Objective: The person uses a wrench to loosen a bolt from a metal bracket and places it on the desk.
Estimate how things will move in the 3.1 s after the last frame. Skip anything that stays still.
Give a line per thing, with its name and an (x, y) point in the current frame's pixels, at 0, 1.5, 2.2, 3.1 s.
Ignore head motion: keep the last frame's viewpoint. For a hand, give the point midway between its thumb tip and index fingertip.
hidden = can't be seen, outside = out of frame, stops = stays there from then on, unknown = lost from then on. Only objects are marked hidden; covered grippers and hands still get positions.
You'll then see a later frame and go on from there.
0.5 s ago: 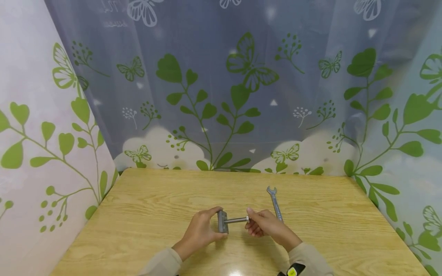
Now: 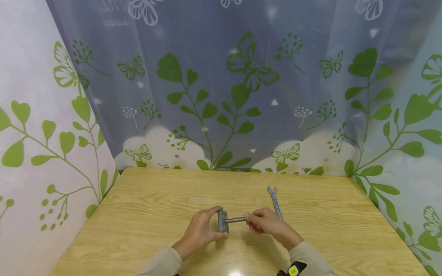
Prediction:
silver metal bolt: (237, 220) (238, 220) (238, 219) (247, 219)

